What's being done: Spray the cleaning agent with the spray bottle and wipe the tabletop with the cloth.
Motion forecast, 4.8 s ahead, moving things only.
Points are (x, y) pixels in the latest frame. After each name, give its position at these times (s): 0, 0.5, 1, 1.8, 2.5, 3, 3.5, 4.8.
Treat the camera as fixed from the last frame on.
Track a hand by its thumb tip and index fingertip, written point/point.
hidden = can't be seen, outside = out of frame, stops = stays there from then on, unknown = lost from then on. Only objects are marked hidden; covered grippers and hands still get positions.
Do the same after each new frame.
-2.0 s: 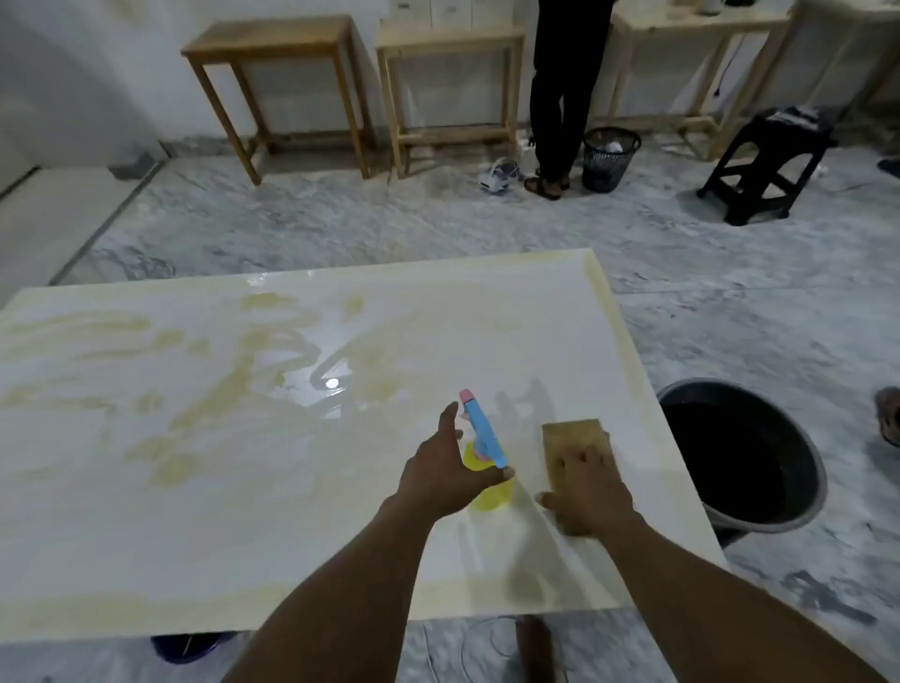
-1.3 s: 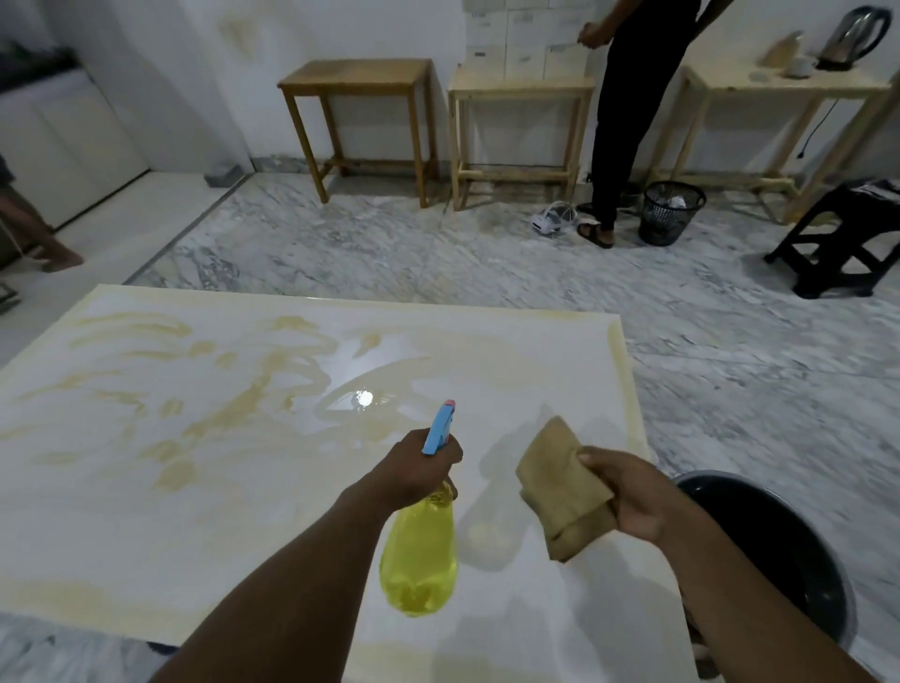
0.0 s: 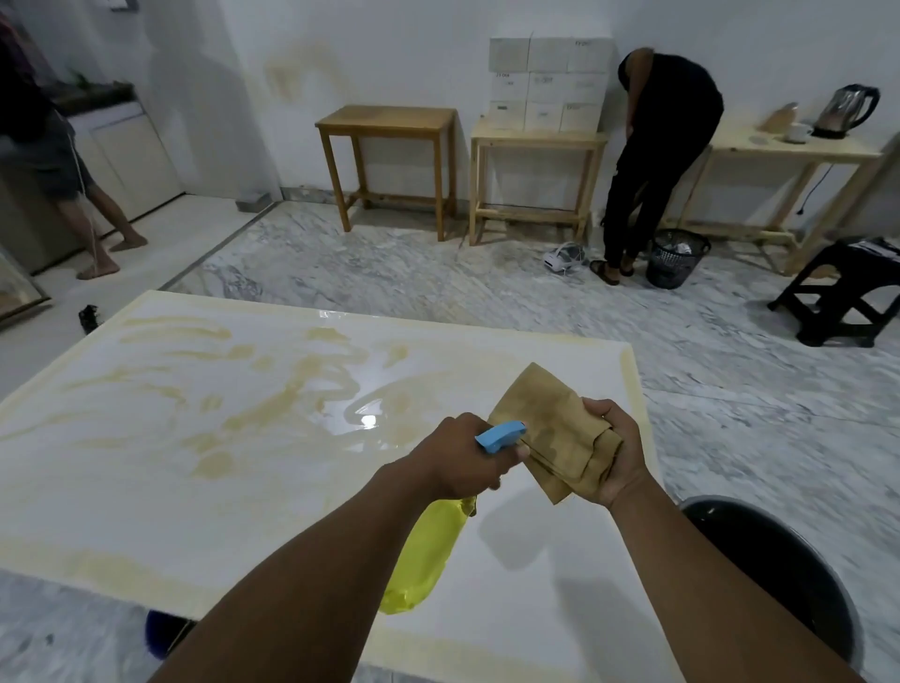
yellow spray bottle with blue trigger head: (429, 538) (451, 436) (427, 427) (325, 523) (305, 532) (380, 434) (301, 462) (291, 413)
folded tan cloth: (554, 432) (563, 375) (543, 373) (441, 451) (461, 467) (504, 349) (419, 424) (440, 325)
left hand: (524, 448)/(496, 473) (509, 369)/(486, 390) (464, 361)/(455, 376) (369, 428)/(364, 442) (364, 425)/(369, 429) (418, 364)/(413, 375) (344, 386)/(346, 383) (334, 343)/(332, 360)
right hand: (582, 401)/(540, 406) (577, 359)/(553, 367) (531, 368)/(533, 348) (441, 469)/(436, 440) (470, 445)/(456, 451) (497, 352)/(493, 349) (407, 443)/(393, 423) (451, 331)/(445, 322)

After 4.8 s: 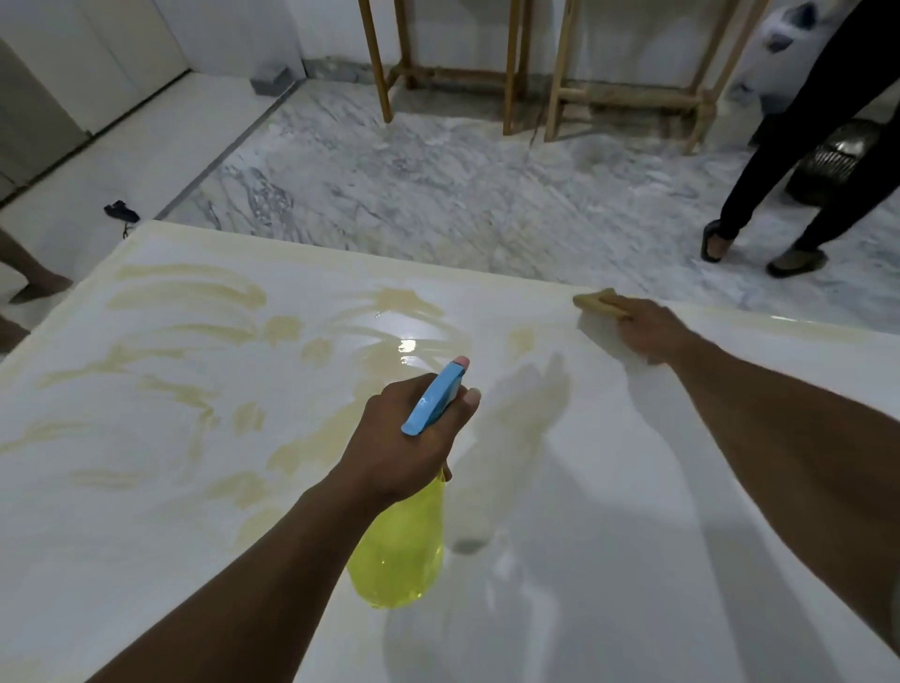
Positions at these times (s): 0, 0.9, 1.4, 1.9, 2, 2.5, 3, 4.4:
yellow spray bottle with blue trigger head: (401, 532) outside outside (287, 484) (284, 487) outside outside outside
folded tan cloth: (602, 306) outside (511, 536) (540, 306) (535, 321) (430, 525) outside (285, 641)
left hand: (471, 386)/(457, 405) outside (235, 620)/(245, 612) (367, 366)/(368, 375) (363, 372)/(359, 390) (214, 561)/(214, 556) outside outside
right hand: (622, 318)/(602, 297) outside (512, 532)/(507, 506) (533, 320)/(522, 299) (522, 344)/(511, 321) (410, 571)/(394, 521) outside outside/(258, 639)

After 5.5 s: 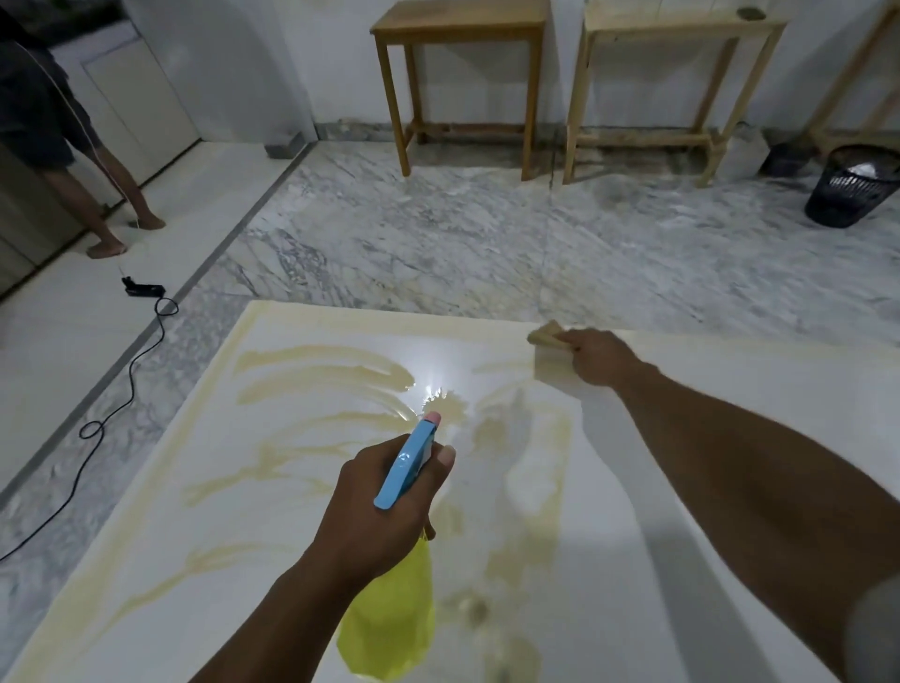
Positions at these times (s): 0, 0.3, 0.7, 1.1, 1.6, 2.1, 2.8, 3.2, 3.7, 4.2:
yellow spray bottle with blue trigger head: (392, 599) (347, 658) outside outside (336, 682) (411, 542) outside outside outside (282, 582)
folded tan cloth: (553, 338) (563, 410) outside outside (621, 365) (598, 369) (555, 618) outside (550, 585) (513, 358)
left hand: (443, 452)/(429, 465) (412, 498)/(399, 507) outside outside (421, 509)/(416, 505) (470, 424)/(454, 444) outside outside outside (350, 438)/(344, 452)
right hand: (572, 353)/(556, 339) (566, 441)/(539, 413) outside outside (634, 371)/(625, 378) (573, 386)/(567, 362) (523, 656)/(511, 598) outside (551, 577)/(546, 544) (500, 376)/(491, 358)

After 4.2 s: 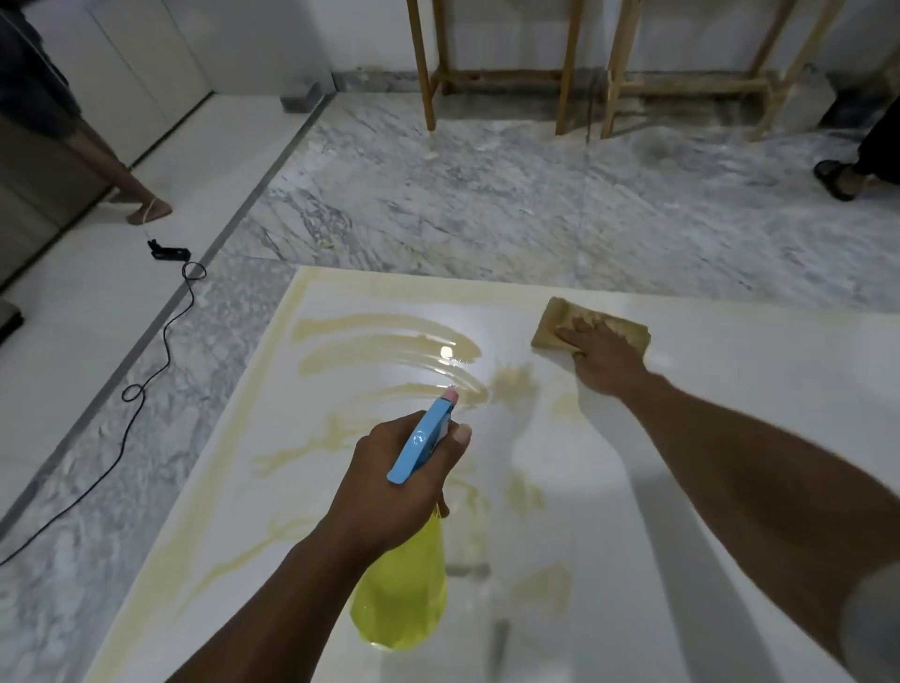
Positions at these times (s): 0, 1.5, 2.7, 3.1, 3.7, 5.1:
yellow spray bottle with blue trigger head: (402, 570) outside outside outside (246, 604) outside
folded tan cloth: (589, 330) (575, 387) outside outside (466, 311) outside
left hand: (465, 422)/(443, 433) (351, 530)/(343, 534) outside outside (313, 462)/(308, 487) outside
right hand: (576, 349)/(562, 329) (548, 358)/(563, 377) outside outside/(451, 679) (488, 331)/(471, 312) outside/(382, 666)

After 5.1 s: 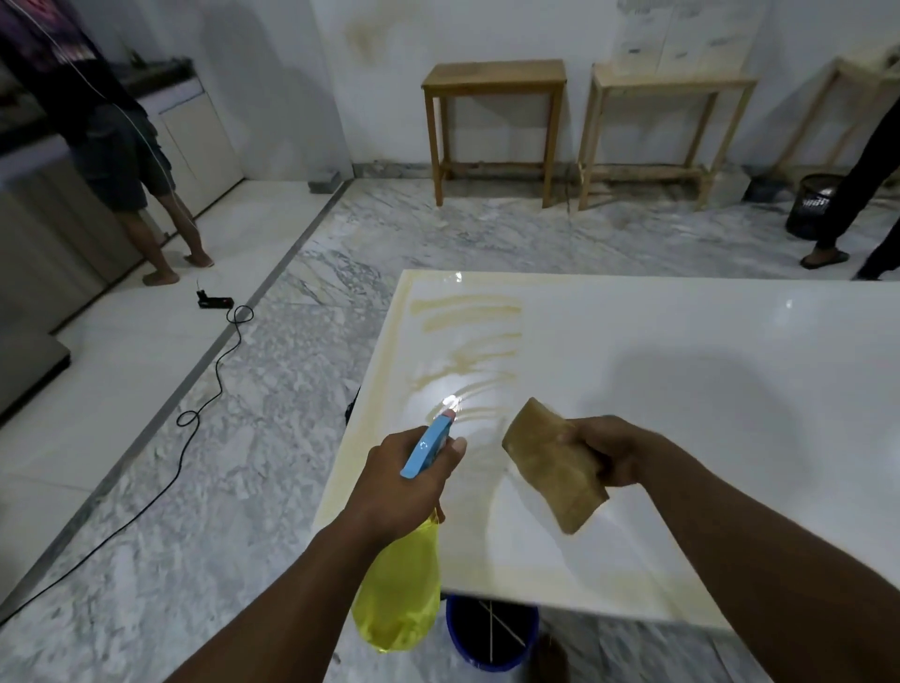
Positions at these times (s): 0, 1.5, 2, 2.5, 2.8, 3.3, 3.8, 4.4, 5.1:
yellow spray bottle with blue trigger head: (401, 570) (283, 674) (281, 547) (342, 359) (352, 360) (303, 424) (179, 626) (284, 375) (290, 385)
folded tan cloth: (555, 463) (504, 533) (503, 432) (476, 276) (491, 295) (481, 386) (456, 524) (470, 302) (457, 334)
left hand: (466, 435)/(450, 445) (365, 508)/(366, 508) (361, 417)/(359, 423) (383, 300)/(387, 295) (390, 309)/(393, 311) (358, 349)/(359, 334) (269, 481)/(272, 467) (330, 308)/(331, 316) (335, 324)/(335, 330)
right hand: (561, 447)/(552, 447) (505, 562)/(474, 541) (507, 418)/(502, 416) (494, 279)/(482, 272) (492, 310)/(476, 299) (485, 412)/(465, 389) (465, 549)/(439, 532) (473, 292)/(467, 300) (454, 356)/(442, 340)

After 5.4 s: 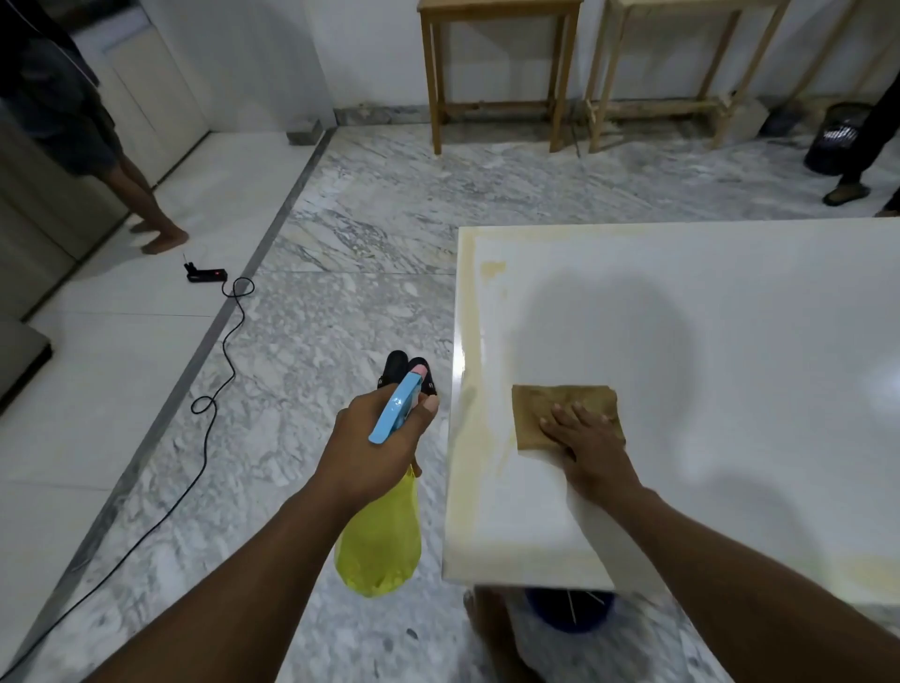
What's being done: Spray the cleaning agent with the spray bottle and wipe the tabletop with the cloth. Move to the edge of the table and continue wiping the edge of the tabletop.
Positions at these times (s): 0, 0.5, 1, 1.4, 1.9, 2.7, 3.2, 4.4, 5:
yellow spray bottle with blue trigger head: (381, 524) outside (366, 375) (358, 361) (319, 475) (244, 541) (326, 415) (237, 321) (290, 271)
folded tan cloth: (564, 417) (580, 520) (535, 260) (509, 258) (524, 389) (516, 428) (467, 309) (382, 275) (482, 270)
left hand: (439, 396)/(426, 405) (393, 515)/(390, 516) (412, 291)/(409, 305) (395, 291)/(388, 310) (376, 367)/(366, 385) (339, 403)/(321, 420) (417, 325)/(380, 351) (335, 276)/(289, 278) (369, 235)/(336, 238)
right hand: (567, 450)/(542, 417) (597, 518)/(570, 523) (533, 249)/(526, 257) (505, 277)/(491, 265) (517, 420)/(499, 391) (525, 412)/(514, 418) (486, 283)/(464, 299) (403, 248)/(384, 258) (477, 240)/(483, 255)

